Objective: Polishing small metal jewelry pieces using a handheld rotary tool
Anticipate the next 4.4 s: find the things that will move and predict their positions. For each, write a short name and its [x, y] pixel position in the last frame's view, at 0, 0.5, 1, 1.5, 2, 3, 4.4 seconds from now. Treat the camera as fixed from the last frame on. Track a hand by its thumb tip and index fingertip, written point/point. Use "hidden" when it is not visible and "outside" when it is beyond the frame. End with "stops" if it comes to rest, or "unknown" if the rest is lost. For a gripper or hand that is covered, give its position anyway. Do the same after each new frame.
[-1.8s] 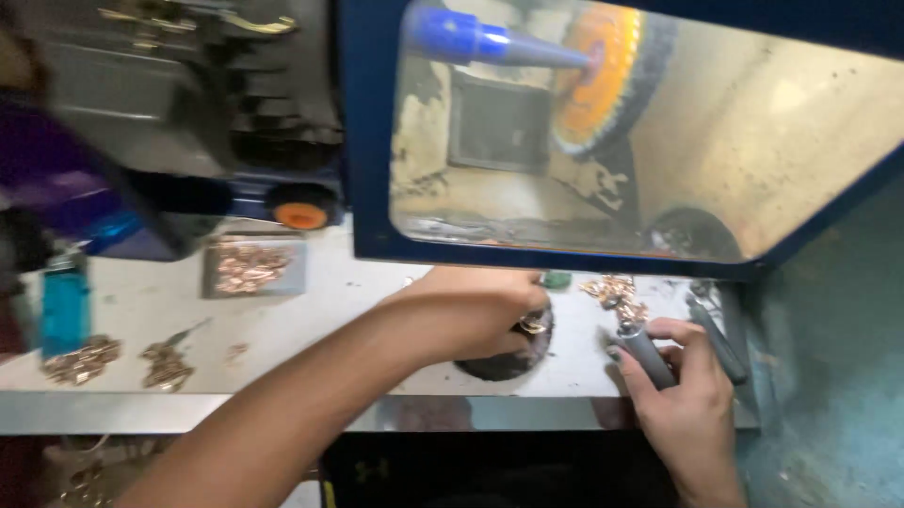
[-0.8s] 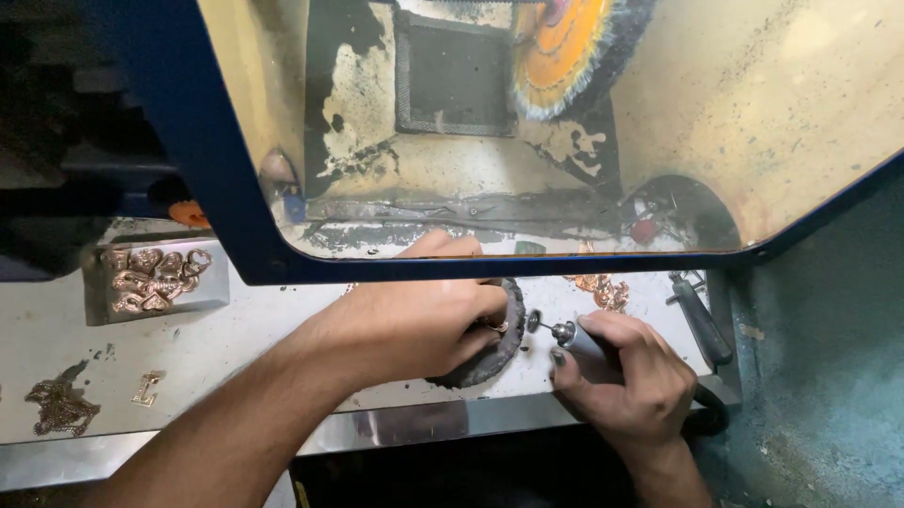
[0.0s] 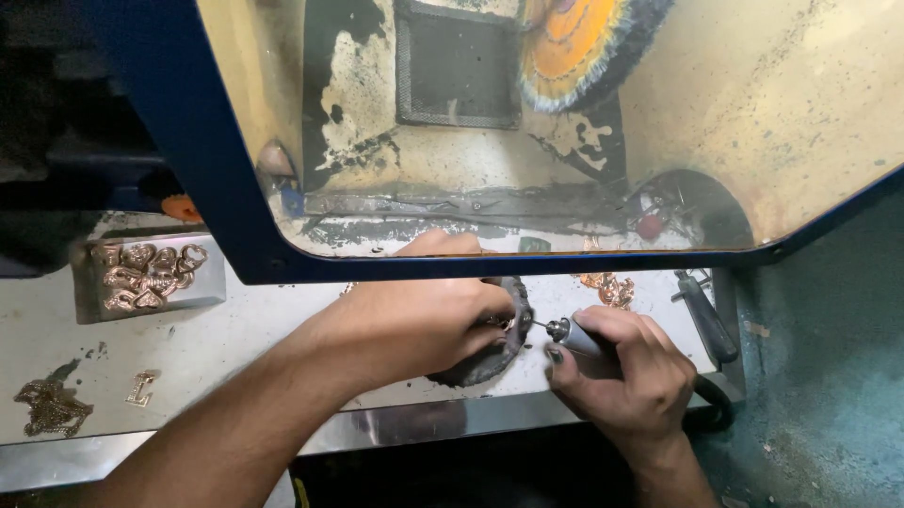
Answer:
gray rotary tool handpiece: [586, 340] [573, 341] [570, 334] [570, 335] [572, 342] stops
left hand: [502, 335]/[479, 329] [505, 341]/[487, 317] [506, 336]/[484, 320] [504, 334]/[482, 325] [496, 322]/[479, 328] [497, 312]/[476, 327] [505, 315]/[494, 335]
right hand: [557, 345]/[585, 317] [545, 347]/[570, 318] [546, 337]/[570, 312] [549, 341]/[571, 312] [543, 353]/[572, 320] stops

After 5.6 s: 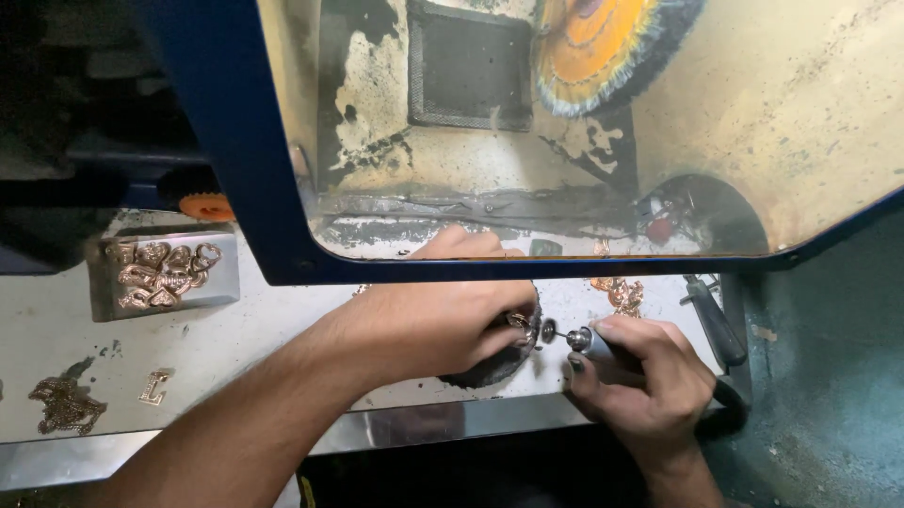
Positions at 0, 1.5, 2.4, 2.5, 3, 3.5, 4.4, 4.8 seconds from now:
gray rotary tool handpiece: [606, 350] [614, 363] [604, 351] [601, 348] [580, 348] [587, 353] [579, 350] [577, 351]
small patterned gold jewelry piece: [517, 320] [516, 341] [507, 329] [509, 331] stops
left hand: [523, 331]/[505, 322] [505, 330]/[477, 345] [512, 347]/[513, 325] [508, 337]/[490, 336] [508, 329]/[489, 337] [514, 324]/[500, 345] [510, 318]/[485, 334] [494, 311]/[485, 338]
right hand: [579, 355]/[604, 328] [573, 385]/[621, 341] [568, 366]/[605, 332] [567, 360]/[597, 329] [548, 359]/[572, 327] [557, 362]/[582, 333] [551, 360]/[573, 333] [552, 358]/[569, 333]

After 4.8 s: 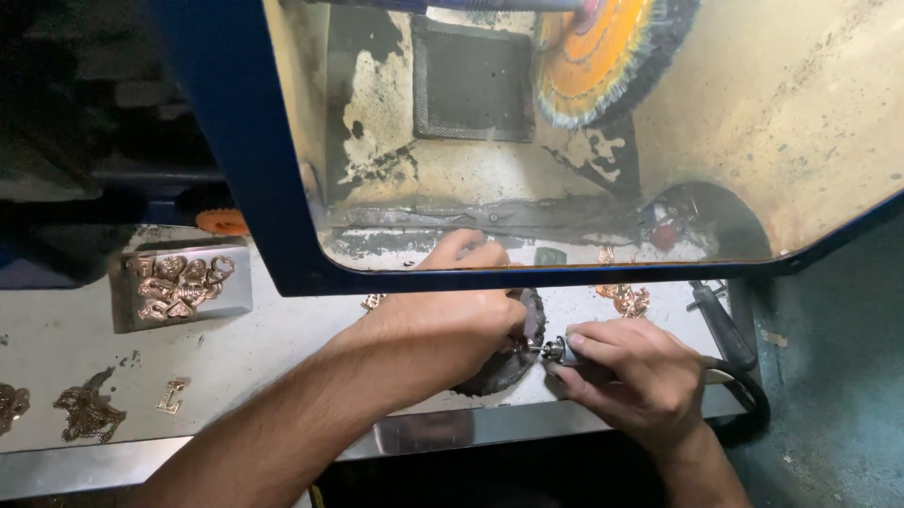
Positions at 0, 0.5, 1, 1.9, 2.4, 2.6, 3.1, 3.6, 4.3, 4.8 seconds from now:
gray rotary tool handpiece: [582, 357] [615, 314] [620, 370] [576, 374] [580, 375] [593, 377] [580, 377] stops
left hand: [500, 318]/[491, 345] [511, 331]/[513, 329] [507, 349]/[514, 320] [475, 332]/[487, 340] [495, 323]/[496, 341] [484, 327]/[492, 345] [498, 322]/[501, 338] stops
right hand: [557, 364]/[574, 339] [587, 307]/[616, 286] [595, 369]/[619, 343] [555, 376]/[576, 353] [558, 380]/[580, 358] [571, 378]/[594, 355] [559, 383]/[587, 360] stops

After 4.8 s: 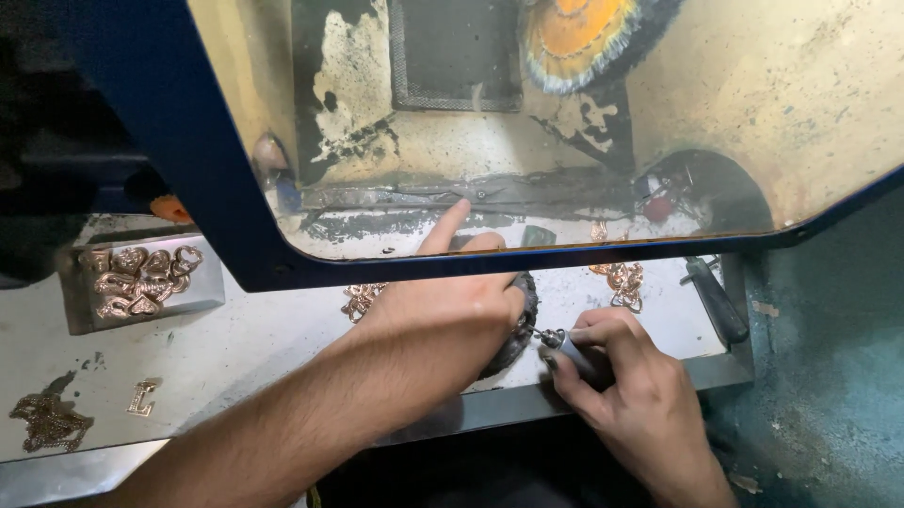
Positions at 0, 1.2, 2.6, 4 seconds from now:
gray rotary tool handpiece: [579, 357] [623, 355] [577, 332] [638, 329]
small patterned gold jewelry piece: hidden [513, 308] hidden [465, 309]
left hand: [488, 305]/[491, 317] [494, 306]/[483, 314] [495, 283]/[501, 294] [447, 297]/[470, 306]
right hand: [555, 361]/[580, 338] [604, 350]/[617, 330] [552, 340]/[575, 302] [617, 331]/[642, 303]

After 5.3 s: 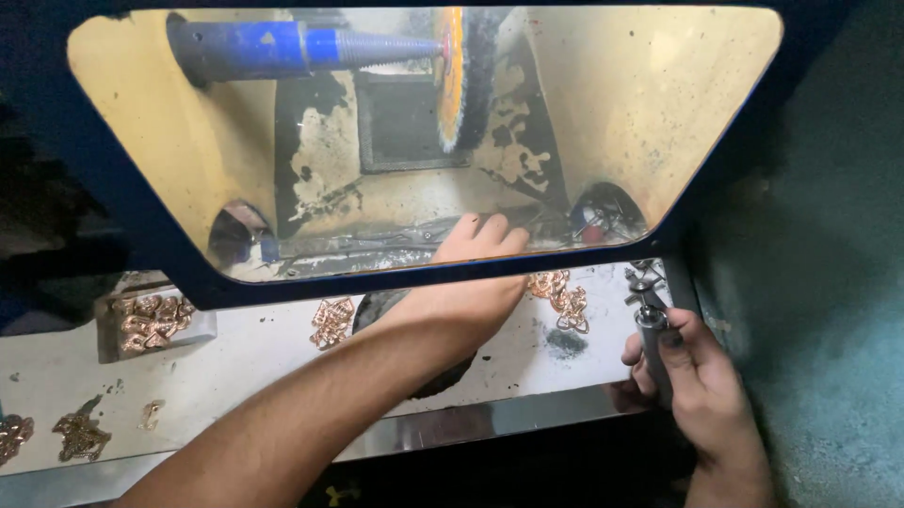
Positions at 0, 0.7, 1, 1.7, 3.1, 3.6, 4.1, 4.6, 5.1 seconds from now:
gray rotary tool handpiece: [655, 349] [648, 350] [647, 354] [644, 354] [540, 314] [541, 316] [553, 347] [533, 346] [523, 344]
left hand: [495, 267]/[510, 279] [488, 268]/[504, 283] [510, 258]/[506, 275] [504, 252]/[529, 257] [468, 315]/[459, 287] [464, 313]/[462, 286] [456, 355]/[462, 314] [449, 324]/[444, 324] [455, 322]/[438, 322]
right hand: [666, 335]/[650, 336] [648, 341]/[641, 329] [642, 341]/[636, 330] [638, 342]/[632, 331] [525, 325]/[543, 291] [524, 324]/[538, 293] [533, 353]/[551, 321] [505, 358]/[530, 321] [497, 356]/[520, 321]

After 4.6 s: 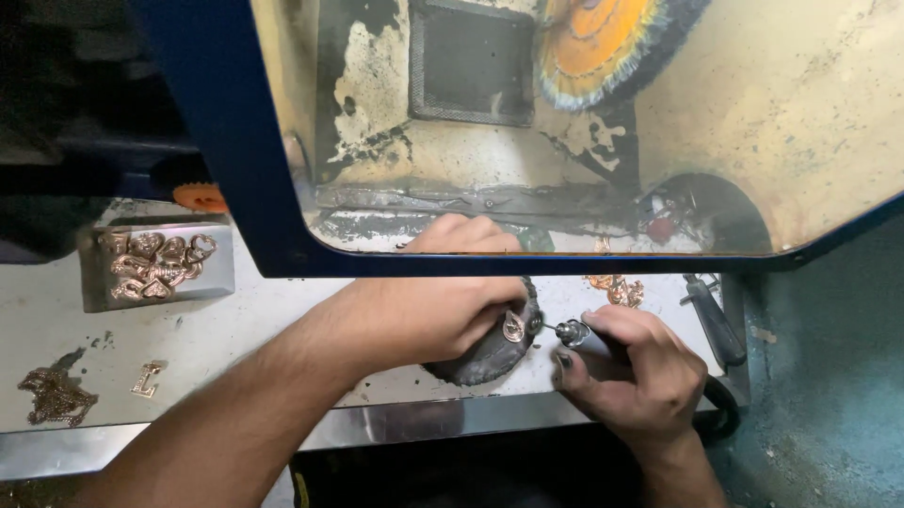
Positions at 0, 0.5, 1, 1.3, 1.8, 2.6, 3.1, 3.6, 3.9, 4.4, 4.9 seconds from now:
gray rotary tool handpiece: [596, 343] [585, 339] [575, 336] [574, 335] [574, 337] [573, 335] [585, 335] [572, 335] [586, 333] [593, 338] [594, 336]
left hand: [509, 310]/[503, 308] [513, 307]/[494, 305] [506, 304]/[490, 293] [504, 298]/[493, 287] [502, 295]/[495, 283] [506, 298]/[491, 287] [504, 302]/[496, 283] [507, 298]/[494, 286] [505, 299]/[484, 291] [513, 322]/[493, 305] [512, 344]/[508, 297]
right hand: [563, 353]/[594, 315] [553, 349]/[583, 314] [541, 347]/[571, 311] [543, 345]/[570, 311] [543, 348]/[570, 312] [545, 342]/[570, 311] [557, 349]/[585, 312] [545, 347]/[568, 311] [556, 346]/[589, 308] [558, 349]/[589, 317] [562, 342]/[592, 315]

